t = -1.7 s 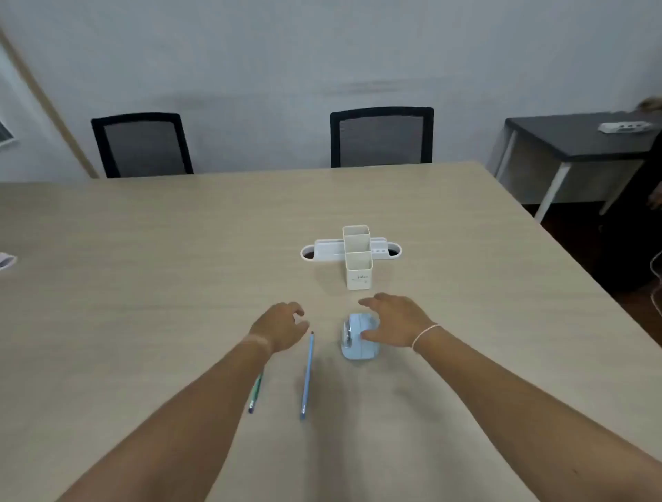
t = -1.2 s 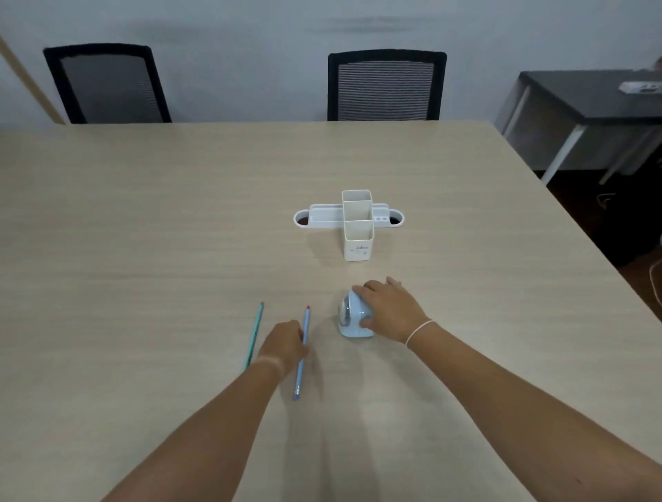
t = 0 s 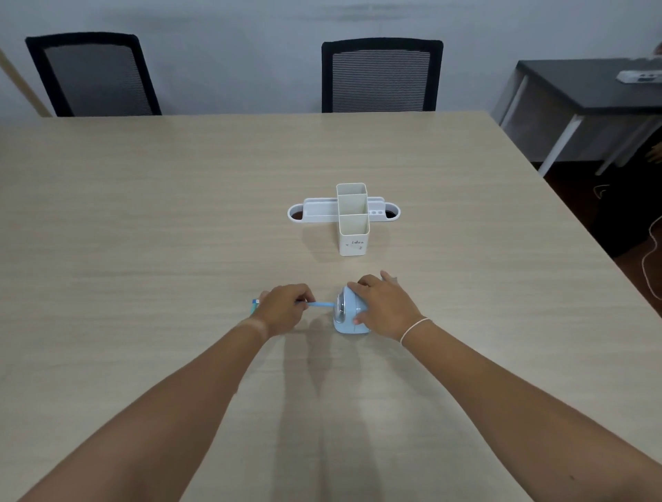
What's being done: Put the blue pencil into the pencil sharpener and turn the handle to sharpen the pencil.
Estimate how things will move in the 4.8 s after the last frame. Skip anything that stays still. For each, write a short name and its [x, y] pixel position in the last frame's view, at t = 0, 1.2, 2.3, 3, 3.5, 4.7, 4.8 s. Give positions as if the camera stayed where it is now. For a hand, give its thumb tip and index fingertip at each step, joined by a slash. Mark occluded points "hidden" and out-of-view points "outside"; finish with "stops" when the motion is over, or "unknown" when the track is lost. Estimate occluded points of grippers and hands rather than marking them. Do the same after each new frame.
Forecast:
left hand: [303, 302]/[312, 305] [373, 326]/[360, 292] stops
right hand: [355, 315]/[348, 279] [394, 301]/[386, 296] [397, 289]/[389, 294] [391, 319]/[389, 328] [389, 322]/[390, 334] [399, 310]/[390, 314] [392, 284]/[385, 287]

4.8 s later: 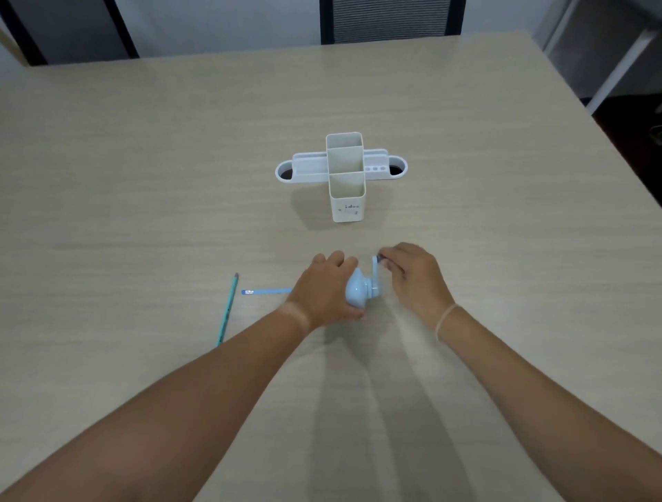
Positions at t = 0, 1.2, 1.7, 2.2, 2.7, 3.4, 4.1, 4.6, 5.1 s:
right hand: [387, 259]/[380, 262] [385, 306]/[380, 316] [386, 310]/[383, 321] [387, 322]/[383, 328] [390, 292]/[384, 294] [387, 282]/[384, 287] [390, 292]/[382, 289] [388, 265]/[382, 256] [385, 261]/[378, 256]

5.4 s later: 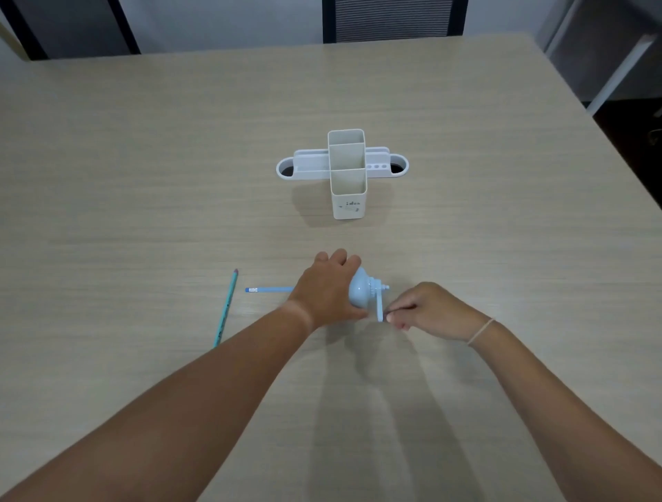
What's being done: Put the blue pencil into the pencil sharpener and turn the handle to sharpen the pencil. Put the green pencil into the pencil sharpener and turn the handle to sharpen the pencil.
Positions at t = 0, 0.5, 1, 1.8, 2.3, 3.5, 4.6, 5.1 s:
blue pencil: [281, 289] [281, 289] [281, 289] [297, 295] [237, 303] [270, 373] stops
green pencil: [224, 313] [224, 313] [224, 313] [224, 313] [224, 313] [224, 313] [264, 311] [260, 307]
light blue crank pencil sharpener: [353, 288] [353, 287] [355, 289] [337, 298] stops
left hand: [365, 311]/[355, 269] [366, 313]/[357, 267] [367, 315]/[356, 269] [301, 290]/[307, 290] [237, 291]/[240, 295] [271, 304]/[269, 309] [260, 307]/[274, 302] [257, 297]/[273, 291]
right hand: [390, 318]/[391, 328] [388, 318]/[385, 325] [390, 260]/[383, 257] [329, 300]/[325, 265] [339, 302]/[333, 276] [337, 301]/[331, 271] stops

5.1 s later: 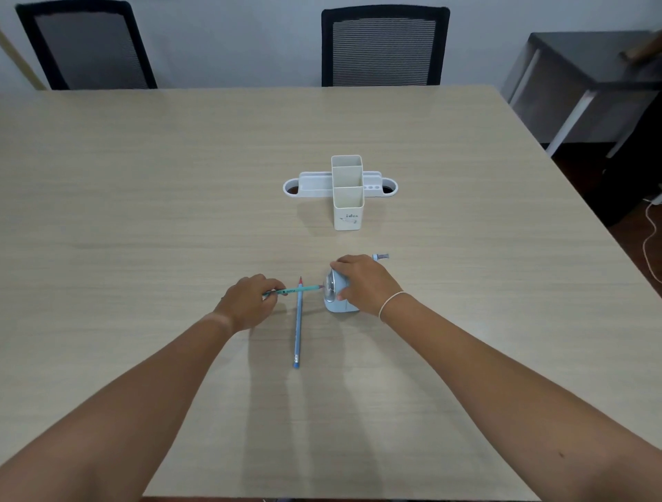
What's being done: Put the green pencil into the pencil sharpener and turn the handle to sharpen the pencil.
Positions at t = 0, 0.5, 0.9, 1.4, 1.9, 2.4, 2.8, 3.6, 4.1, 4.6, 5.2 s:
green pencil: [279, 292] [279, 288] [278, 290] [285, 288] [303, 279] [318, 263] stops
light blue crank pencil sharpener: [342, 290] [342, 290] [342, 290] [343, 290] [343, 290] [344, 286] [354, 286] stops
left hand: [271, 290]/[284, 288] [271, 288]/[283, 286] [272, 289]/[284, 288] [282, 288]/[294, 287] [309, 279]/[316, 288] [324, 257]/[329, 245] [366, 311]/[363, 263] [366, 305]/[353, 273] stops
right hand: [340, 295]/[334, 264] [340, 295]/[334, 264] [339, 294]/[334, 265] [339, 295]/[334, 264] [339, 294]/[333, 263] [337, 282]/[338, 248] [396, 273]/[389, 262] [392, 300]/[384, 305] [392, 302]/[385, 306] [393, 296]/[384, 302] [384, 259]/[379, 263]

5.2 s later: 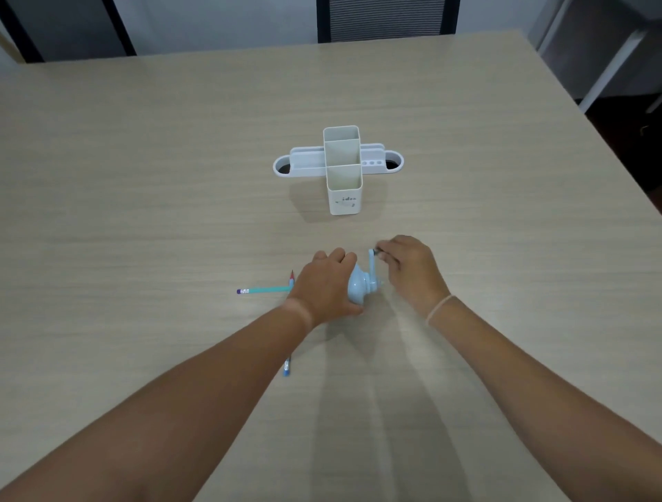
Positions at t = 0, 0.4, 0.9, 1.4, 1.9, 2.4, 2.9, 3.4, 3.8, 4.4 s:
right hand: [384, 253]/[378, 256] [390, 262]/[381, 264] [385, 254]/[379, 257] [383, 256]/[378, 259] [383, 253]/[377, 257] [391, 317]/[381, 321] [390, 315]/[384, 322] [387, 295]/[381, 304] [386, 255]/[379, 261] [385, 256]/[378, 263]

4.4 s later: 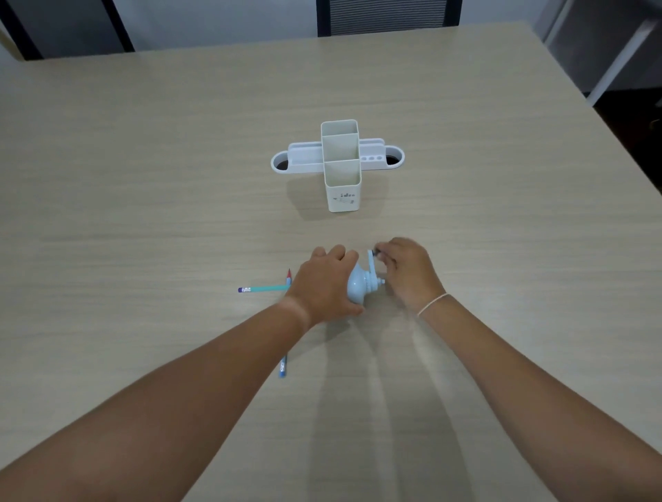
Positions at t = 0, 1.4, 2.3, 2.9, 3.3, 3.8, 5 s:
left hand: [364, 309]/[352, 268] [363, 308]/[352, 266] [361, 307]/[351, 266] [362, 309]/[352, 265] [362, 308]/[351, 267] [361, 308]/[351, 266] [362, 308]/[358, 251]
right hand: [384, 254]/[377, 261] [388, 253]/[378, 254] [387, 267]/[379, 253] [380, 259]/[372, 255] [383, 253]/[375, 249] [388, 269]/[378, 265] [385, 256]/[377, 249]

